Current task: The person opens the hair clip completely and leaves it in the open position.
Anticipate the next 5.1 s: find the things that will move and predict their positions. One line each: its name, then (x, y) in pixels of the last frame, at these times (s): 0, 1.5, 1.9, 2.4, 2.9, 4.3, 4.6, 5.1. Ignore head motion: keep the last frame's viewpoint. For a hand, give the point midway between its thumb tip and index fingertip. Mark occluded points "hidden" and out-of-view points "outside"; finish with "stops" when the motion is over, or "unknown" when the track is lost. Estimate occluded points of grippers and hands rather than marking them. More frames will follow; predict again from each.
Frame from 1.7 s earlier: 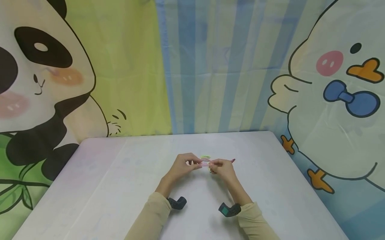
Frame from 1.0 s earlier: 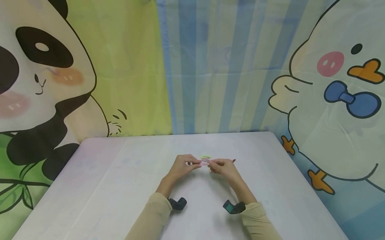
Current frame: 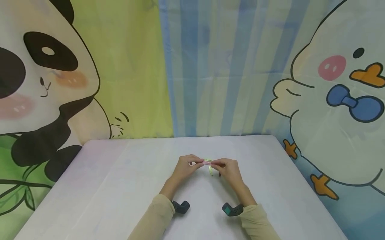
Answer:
left hand: (202, 163) (203, 156) (203, 157) (202, 157) (202, 157) (199, 155) (199, 161) (197, 169)
right hand: (209, 165) (210, 157) (210, 157) (210, 158) (210, 158) (213, 159) (213, 162) (210, 174)

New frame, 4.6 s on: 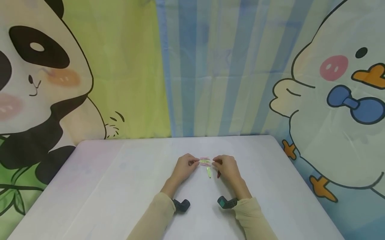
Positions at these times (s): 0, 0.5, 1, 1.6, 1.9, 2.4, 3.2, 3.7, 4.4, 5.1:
left hand: (197, 162) (195, 170) (196, 171) (197, 173) (199, 174) (200, 174) (200, 172) (198, 169) (201, 174) (199, 177)
right hand: (211, 163) (208, 175) (208, 175) (208, 176) (207, 176) (206, 176) (206, 173) (206, 171) (209, 175) (208, 177)

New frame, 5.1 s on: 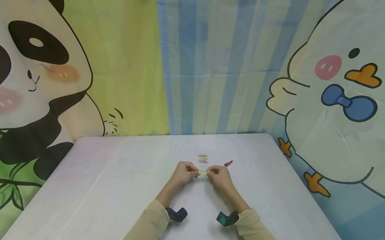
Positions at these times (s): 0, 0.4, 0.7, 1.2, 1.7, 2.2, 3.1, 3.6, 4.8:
light green hair clip: (203, 173) (203, 172) (203, 171) (205, 170) (204, 168) (203, 166) (204, 168) (203, 163) (203, 164)
left hand: (197, 174) (198, 174) (198, 172) (202, 171) (199, 169) (199, 168) (199, 169) (198, 164) (198, 164)
right hand: (206, 173) (206, 173) (207, 172) (208, 172) (206, 168) (205, 169) (206, 169) (206, 164) (206, 165)

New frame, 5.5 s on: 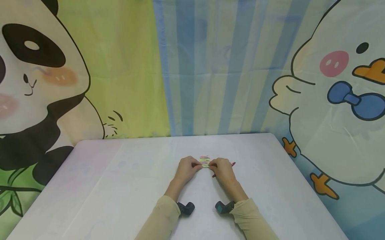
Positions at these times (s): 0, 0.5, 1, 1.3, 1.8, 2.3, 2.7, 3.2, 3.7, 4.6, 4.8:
left hand: (200, 166) (200, 166) (200, 166) (200, 166) (200, 166) (199, 166) (199, 167) (199, 174) (200, 174) (208, 174) (211, 174)
right hand: (208, 166) (208, 167) (209, 167) (209, 167) (209, 167) (210, 165) (217, 166) (220, 175) (214, 176) (218, 178) (220, 178)

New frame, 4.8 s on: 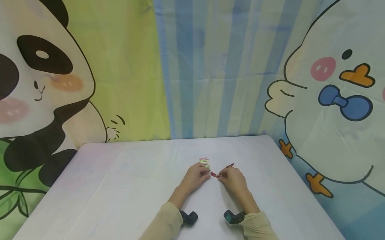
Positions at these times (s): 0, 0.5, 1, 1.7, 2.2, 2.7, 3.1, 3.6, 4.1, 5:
dark red hair clip: (215, 175) (214, 176) (212, 177) (209, 174) (207, 171) stops
left hand: (209, 174) (210, 175) (209, 177) (205, 175) (204, 172) (203, 170) (202, 170) (202, 170) stops
right hand: (218, 178) (217, 178) (214, 178) (211, 174) (209, 171) (209, 170) (210, 172) (209, 172) stops

